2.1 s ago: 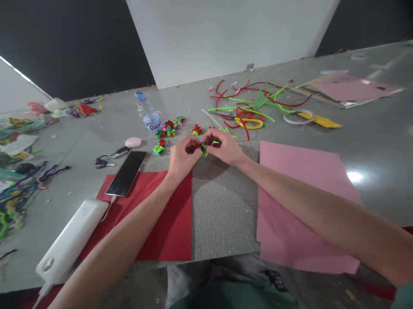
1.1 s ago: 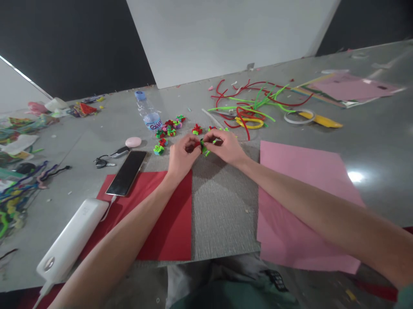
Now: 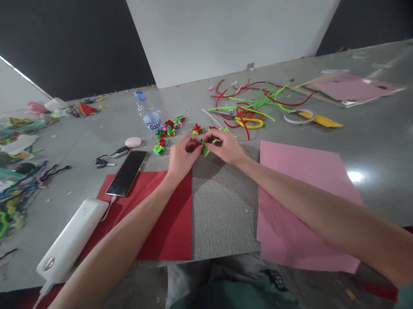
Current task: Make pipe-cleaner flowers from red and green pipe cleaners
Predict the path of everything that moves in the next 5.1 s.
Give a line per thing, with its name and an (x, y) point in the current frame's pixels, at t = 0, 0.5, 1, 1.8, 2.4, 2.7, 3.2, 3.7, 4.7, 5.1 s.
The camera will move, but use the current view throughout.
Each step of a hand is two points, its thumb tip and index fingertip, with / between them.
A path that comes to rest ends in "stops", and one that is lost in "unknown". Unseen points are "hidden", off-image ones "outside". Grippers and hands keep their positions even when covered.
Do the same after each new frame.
red and green pipe-cleaner flower: (204, 148) (203, 147) (203, 146) (201, 141) (200, 141) (199, 138) (199, 140) (200, 143) stops
left hand: (201, 147)/(201, 145) (201, 147)/(202, 145) (201, 145)/(201, 147) (201, 143)/(198, 146) (200, 142)/(198, 145) (200, 145)/(198, 143) (203, 145)/(198, 137) (200, 145)/(202, 143) (199, 145)/(193, 142) (196, 143)/(196, 143)
right hand: (206, 146)/(205, 145) (205, 146)/(205, 144) (206, 146)/(206, 144) (210, 138)/(208, 138) (206, 139)/(206, 142) (205, 136)/(206, 141) (204, 143)/(206, 142) (205, 146)/(204, 144) (203, 145)/(204, 144) (204, 142)/(207, 144)

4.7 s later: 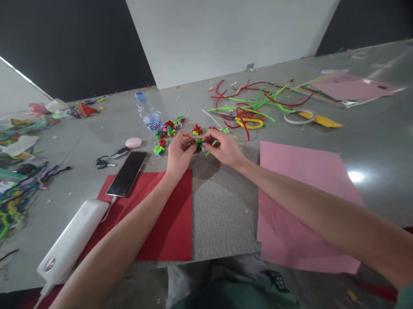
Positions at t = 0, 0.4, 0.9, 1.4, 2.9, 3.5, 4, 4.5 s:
right hand: (203, 145)/(204, 145) (204, 143)/(207, 144) (203, 147)/(200, 148) (204, 147)/(202, 148) (201, 153)/(198, 148) (201, 153)/(198, 151) (199, 153)/(197, 151) (205, 150)/(199, 145)

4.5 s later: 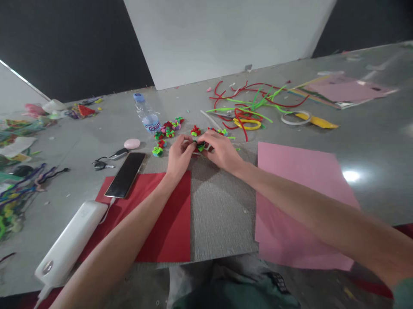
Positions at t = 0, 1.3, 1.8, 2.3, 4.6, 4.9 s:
red and green pipe-cleaner flower: (199, 147) (194, 144) stops
left hand: (195, 145)/(193, 144) (198, 148)/(198, 140) (184, 129)/(192, 135) (188, 136)/(189, 145) (186, 130)/(187, 138) unknown
right hand: (203, 151)/(198, 146) (209, 138)/(205, 141) (212, 130)/(215, 137) (207, 134)/(213, 139) unknown

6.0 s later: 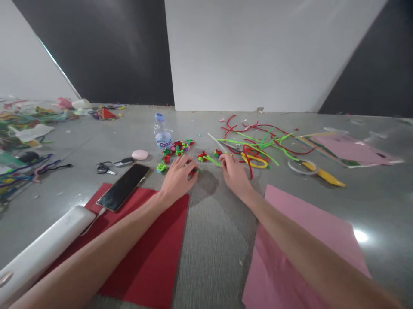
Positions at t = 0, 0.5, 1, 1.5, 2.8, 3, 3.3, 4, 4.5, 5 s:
green pipe cleaner: (215, 161) (200, 169) (202, 165) (203, 164) (199, 164) (199, 164) (200, 164) (204, 163) stops
left hand: (194, 171)/(197, 171) (198, 172)/(202, 159) (193, 164)/(193, 165) (190, 163)/(191, 162) (189, 161)/(191, 159) (189, 161)/(190, 161) (190, 162)/(192, 162) (197, 167)/(199, 168) (196, 166)/(198, 166) (197, 166)/(195, 174)
right hand: (222, 163)/(218, 162) (210, 171)/(206, 169) (211, 167)/(211, 170) (213, 165)/(211, 167) (209, 172)/(209, 174) (207, 172)/(208, 174) (208, 171)/(210, 173) (208, 167)/(213, 172) (211, 164)/(211, 163) (213, 164)/(213, 159)

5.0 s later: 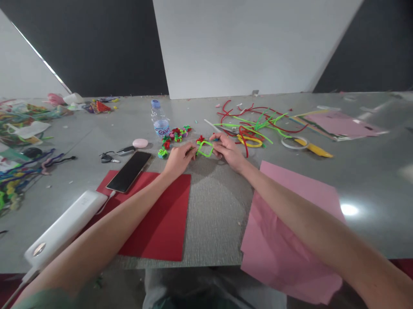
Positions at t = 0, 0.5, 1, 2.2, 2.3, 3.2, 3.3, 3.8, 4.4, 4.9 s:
green pipe cleaner: (205, 148) (205, 148) (206, 150) (205, 150) (204, 150) (200, 147) (199, 147) (196, 144) (189, 152) (192, 149)
left hand: (197, 149)/(195, 157) (197, 149)/(195, 158) (198, 152)/(197, 159) (199, 152)/(197, 159) (199, 152)/(197, 159) (188, 140)/(187, 149) (186, 139)/(186, 146) (200, 149)/(198, 143) (205, 153)/(201, 157) (198, 143)/(192, 149)
right hand: (211, 146)/(211, 142) (211, 146)/(211, 143) (209, 146)/(209, 145) (208, 149)/(206, 146) (207, 149)/(206, 146) (209, 147)/(208, 145) (209, 148)/(208, 147) (205, 153)/(206, 153) (202, 159)/(205, 161) (202, 157)/(207, 160)

